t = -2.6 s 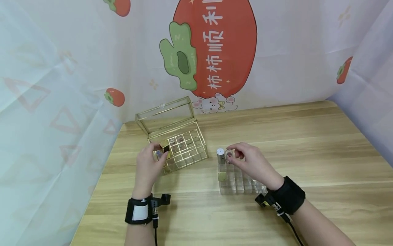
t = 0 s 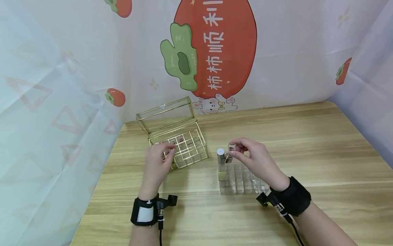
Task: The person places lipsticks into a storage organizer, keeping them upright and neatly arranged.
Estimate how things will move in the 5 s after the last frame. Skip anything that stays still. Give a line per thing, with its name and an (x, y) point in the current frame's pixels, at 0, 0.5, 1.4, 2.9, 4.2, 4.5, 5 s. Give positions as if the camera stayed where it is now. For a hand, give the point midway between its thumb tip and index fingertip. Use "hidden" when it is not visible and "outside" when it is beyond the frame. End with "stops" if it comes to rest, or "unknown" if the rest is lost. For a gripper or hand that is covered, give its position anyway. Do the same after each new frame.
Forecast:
rose gold lipstick with shiny cap: (230, 153) (226, 152) (218, 155) (178, 140) (171, 143) stops
left hand: (172, 149) (188, 149) (218, 159) (179, 140) (171, 139) (171, 142) (171, 144)
right hand: (228, 150) (226, 149) (220, 154) (216, 168) (217, 177) stops

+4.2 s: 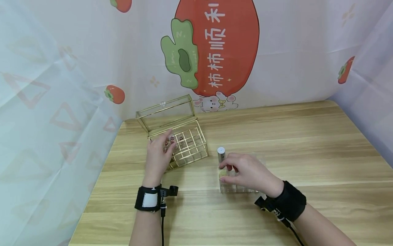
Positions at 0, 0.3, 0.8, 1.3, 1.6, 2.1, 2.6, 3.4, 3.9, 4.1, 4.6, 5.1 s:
gold square lipstick: (223, 176) (223, 176) (223, 175) (223, 174) (222, 173) (224, 168) (226, 164) (221, 160) (219, 158) (218, 157) (196, 144) (174, 137)
left hand: (171, 137) (171, 140) (171, 143) (172, 144) (172, 144) (172, 144) (172, 145) (210, 158) (218, 161) (217, 160) (196, 147) (172, 140)
right hand: (218, 176) (218, 176) (218, 176) (217, 175) (218, 174) (220, 167) (222, 164) (219, 158) (216, 158) (216, 159) (219, 159) (222, 162)

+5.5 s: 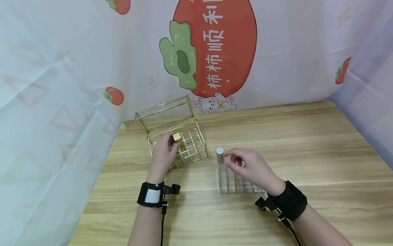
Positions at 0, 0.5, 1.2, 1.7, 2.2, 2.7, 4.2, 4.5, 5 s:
gold square lipstick: (177, 139) (179, 142) (180, 142) (180, 143) (182, 146) stops
silver cylindrical lipstick: (220, 157) (220, 157) (221, 156) (221, 156) (221, 156) (221, 156) (212, 149) (210, 147) (181, 136)
left hand: (176, 139) (177, 139) (178, 141) (179, 142) (180, 141) (185, 142) (204, 149) (200, 144) (175, 132)
right hand: (222, 161) (216, 152) (216, 156) (216, 156) (216, 156) (214, 157) (217, 149) (215, 149) (222, 153)

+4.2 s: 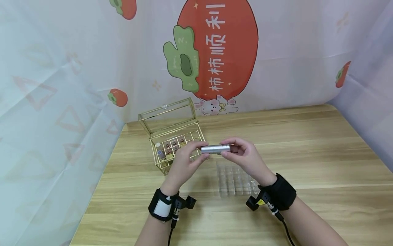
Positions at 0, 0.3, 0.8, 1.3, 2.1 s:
silver cylindrical lipstick: (216, 149) (213, 147) (184, 137) (176, 144) (175, 149)
left hand: (206, 150) (202, 145) (178, 133) (172, 140) (174, 148)
right hand: (219, 150) (217, 150) (224, 154) (225, 159) (225, 159)

